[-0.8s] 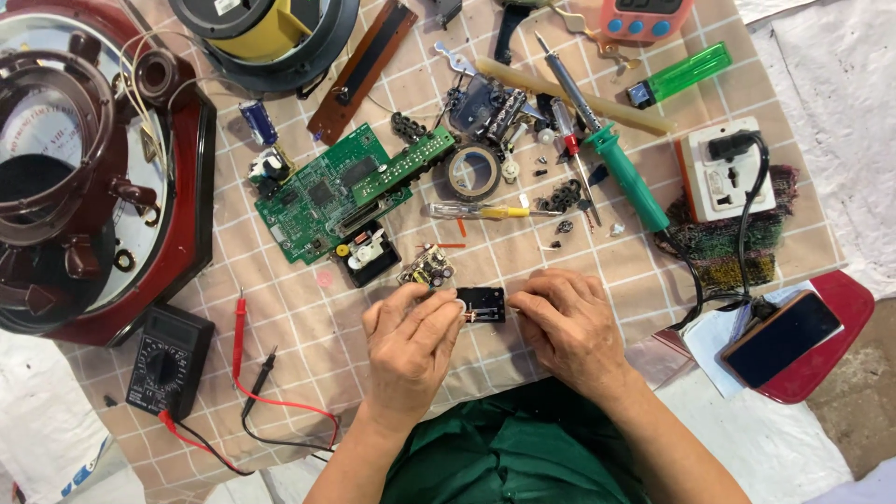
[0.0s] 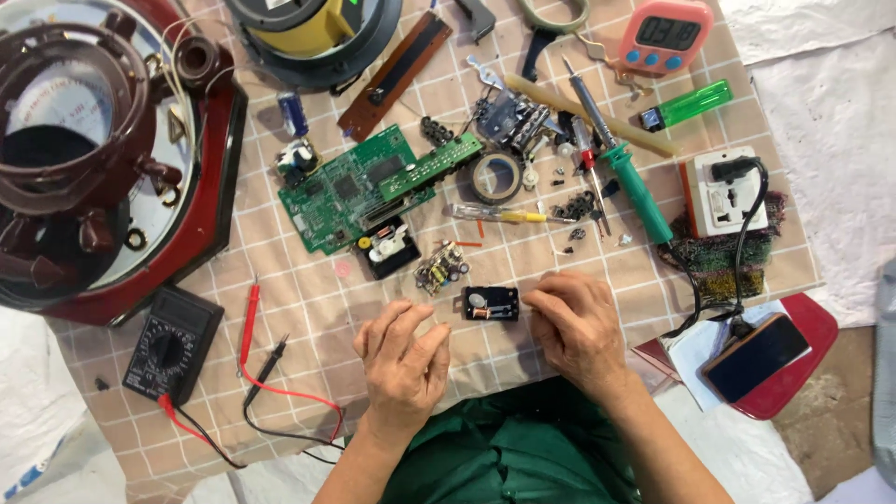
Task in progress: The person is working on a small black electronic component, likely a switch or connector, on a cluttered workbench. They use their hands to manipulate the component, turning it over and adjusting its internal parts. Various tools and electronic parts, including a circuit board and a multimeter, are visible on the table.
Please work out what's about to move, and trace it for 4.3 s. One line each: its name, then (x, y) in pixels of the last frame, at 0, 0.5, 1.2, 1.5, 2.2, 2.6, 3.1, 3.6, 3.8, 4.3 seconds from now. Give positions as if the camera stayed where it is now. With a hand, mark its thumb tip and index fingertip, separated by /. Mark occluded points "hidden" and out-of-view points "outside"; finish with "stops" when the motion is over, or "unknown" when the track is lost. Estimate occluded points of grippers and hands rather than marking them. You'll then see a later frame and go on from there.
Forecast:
small black component with copper coil: (490, 304) (479, 308) (467, 318) (469, 321) (476, 328) (469, 330) (469, 303) (474, 296) (476, 293) (484, 291)
left hand: (440, 331)/(446, 330) (443, 357)/(446, 347) (470, 337)/(450, 302) (456, 340)/(443, 313) (458, 352)/(441, 324) (453, 353)/(434, 323) (460, 326)/(442, 295) (455, 315)/(457, 305) (457, 311)/(459, 304) (472, 314)/(471, 303)
right hand: (536, 308)/(528, 296) (471, 308)/(479, 294) (478, 321)/(474, 304) (482, 325)/(472, 303) (496, 316)/(483, 297) (496, 318)/(482, 301) (467, 330)/(459, 313) (480, 317)/(473, 303) (474, 313)/(471, 302) (478, 307)/(479, 296)

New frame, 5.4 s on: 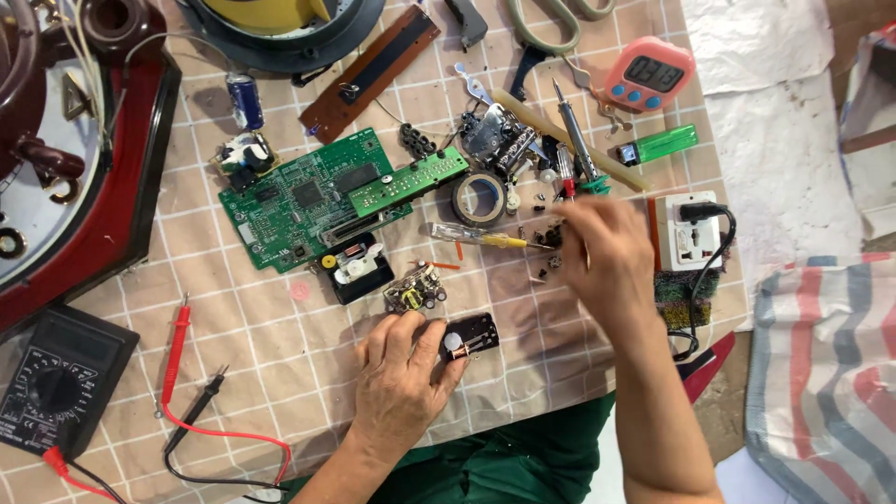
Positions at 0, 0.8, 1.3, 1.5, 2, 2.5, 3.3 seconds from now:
small black component with copper coil: (470, 336) (459, 337) (459, 333) (457, 334) (457, 335) (465, 331) (491, 331)
small white plastic gear: (547, 176) (551, 242) (487, 335) (487, 330) (534, 329) (527, 300) (527, 300)
left hand: (463, 350)/(441, 324) (452, 352)/(430, 326) (457, 353)/(433, 322) (456, 352)/(432, 321) (454, 353)/(429, 324) (457, 356)/(443, 328) (504, 355)/(488, 307)
right hand: (567, 228)/(555, 207) (551, 243)/(552, 232) (483, 332)/(483, 325) (486, 326)/(481, 317) (523, 329)/(519, 322) (535, 306)/(531, 303) (549, 318)/(541, 311)

